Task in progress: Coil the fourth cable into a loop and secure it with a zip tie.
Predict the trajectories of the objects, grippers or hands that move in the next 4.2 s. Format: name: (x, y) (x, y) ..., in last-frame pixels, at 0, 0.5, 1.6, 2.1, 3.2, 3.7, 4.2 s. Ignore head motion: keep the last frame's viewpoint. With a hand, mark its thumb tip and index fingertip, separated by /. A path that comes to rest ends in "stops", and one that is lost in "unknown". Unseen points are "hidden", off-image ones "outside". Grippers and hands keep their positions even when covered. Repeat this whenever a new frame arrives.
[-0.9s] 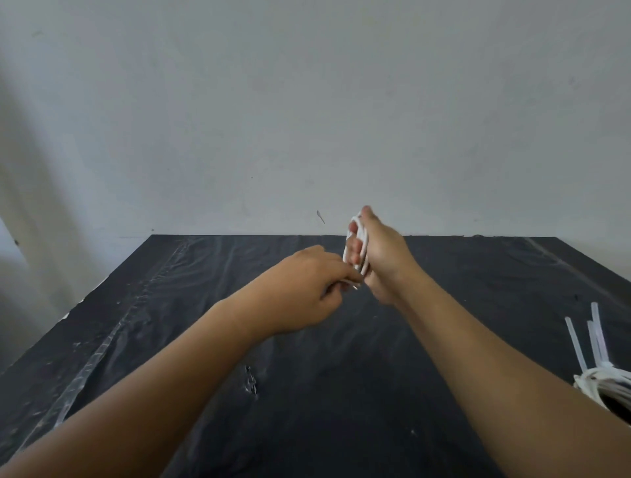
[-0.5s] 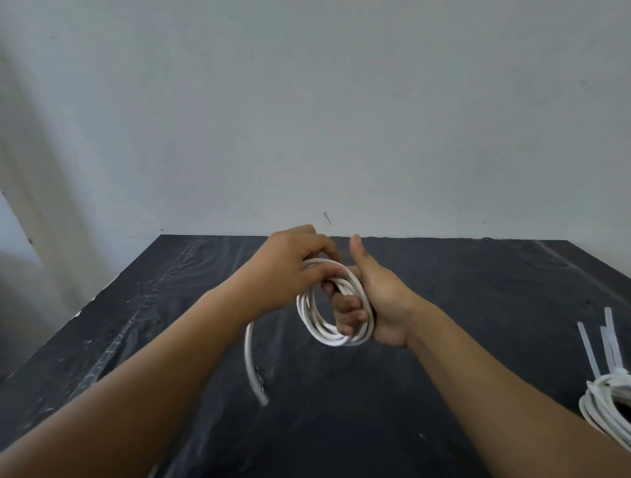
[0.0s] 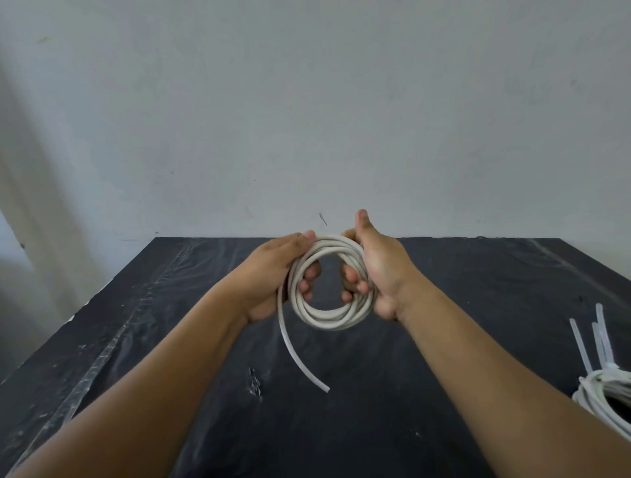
white cable coil: (330, 282) (320, 257) (326, 263) (355, 284) (509, 352) (527, 362) (420, 302)
white zip tie: hidden hidden hidden hidden outside outside (495, 306)
left hand: (315, 232)/(323, 261) (292, 209)/(307, 240) (284, 234)/(312, 253) (326, 271)/(353, 291) (502, 297)/(498, 319) (517, 304)/(514, 327) (404, 253)/(405, 273)
right hand: (359, 208)/(334, 247) (377, 224)/(327, 247) (355, 271)/(355, 264) (379, 265)/(384, 242) outside outside (476, 343)/(466, 338)

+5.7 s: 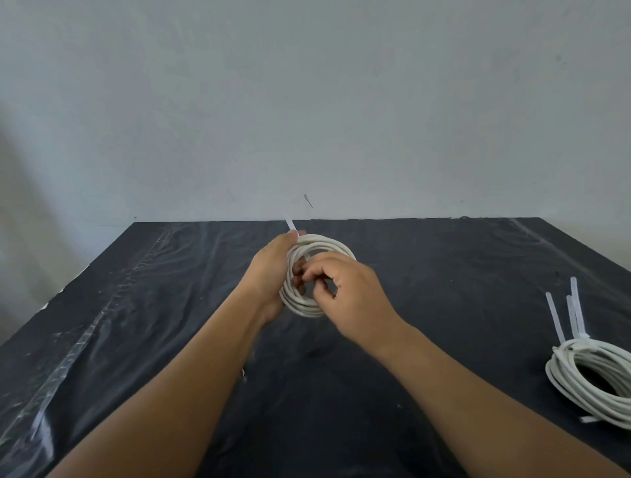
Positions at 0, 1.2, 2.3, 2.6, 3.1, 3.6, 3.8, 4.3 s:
white cable coil: (317, 276) (319, 295) (325, 300) (318, 296) (327, 297) (331, 292) (371, 316) (448, 310)
white zip tie: (295, 234) (331, 267) (332, 276) (325, 269) (321, 261) (333, 261) (379, 264) (444, 249)
left hand: (298, 233)/(312, 244) (322, 261)/(323, 272) (324, 261)/(328, 278) (308, 249)/(306, 265) (311, 250)/(309, 263) (319, 246)/(315, 262) (365, 265)/(358, 282) (423, 255)/(427, 274)
right hand: (320, 279)/(306, 277) (336, 253)/(331, 246) (334, 267)/(333, 264) (331, 265)/(329, 267) (325, 244)/(328, 251) (331, 274)/(340, 282) (378, 222)/(380, 232) (461, 306)/(462, 294)

